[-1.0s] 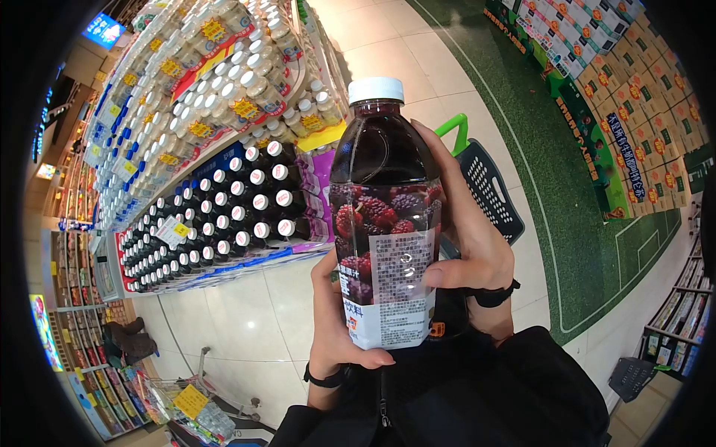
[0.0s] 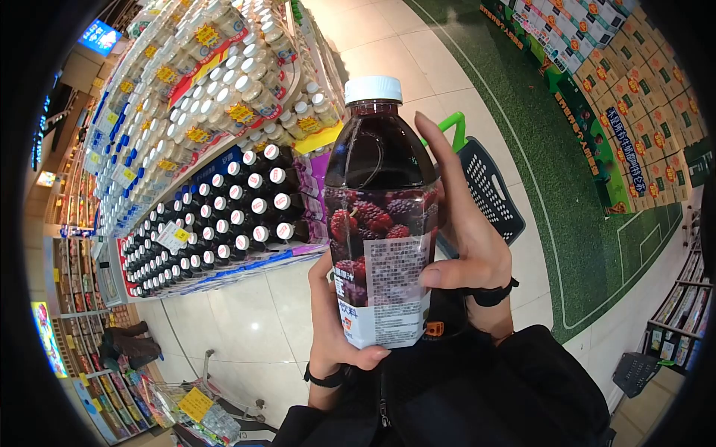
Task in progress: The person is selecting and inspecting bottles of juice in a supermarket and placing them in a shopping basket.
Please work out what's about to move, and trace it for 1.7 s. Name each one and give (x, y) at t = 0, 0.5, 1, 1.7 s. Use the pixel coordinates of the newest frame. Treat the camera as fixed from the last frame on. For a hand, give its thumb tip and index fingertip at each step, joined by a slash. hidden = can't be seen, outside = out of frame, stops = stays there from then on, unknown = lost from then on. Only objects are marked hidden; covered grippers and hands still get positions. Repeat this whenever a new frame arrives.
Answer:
large dark mulberry juice bottle with white cap: (381, 218) (395, 263) (467, 197) (491, 193)
left hand: (390, 352)/(331, 244) (282, 311)/(337, 249) (295, 252)/(353, 211) (368, 297)/(361, 300)
right hand: (415, 273)/(425, 119) (476, 189)/(435, 144) (539, 162)/(542, 147) (500, 186)/(512, 189)

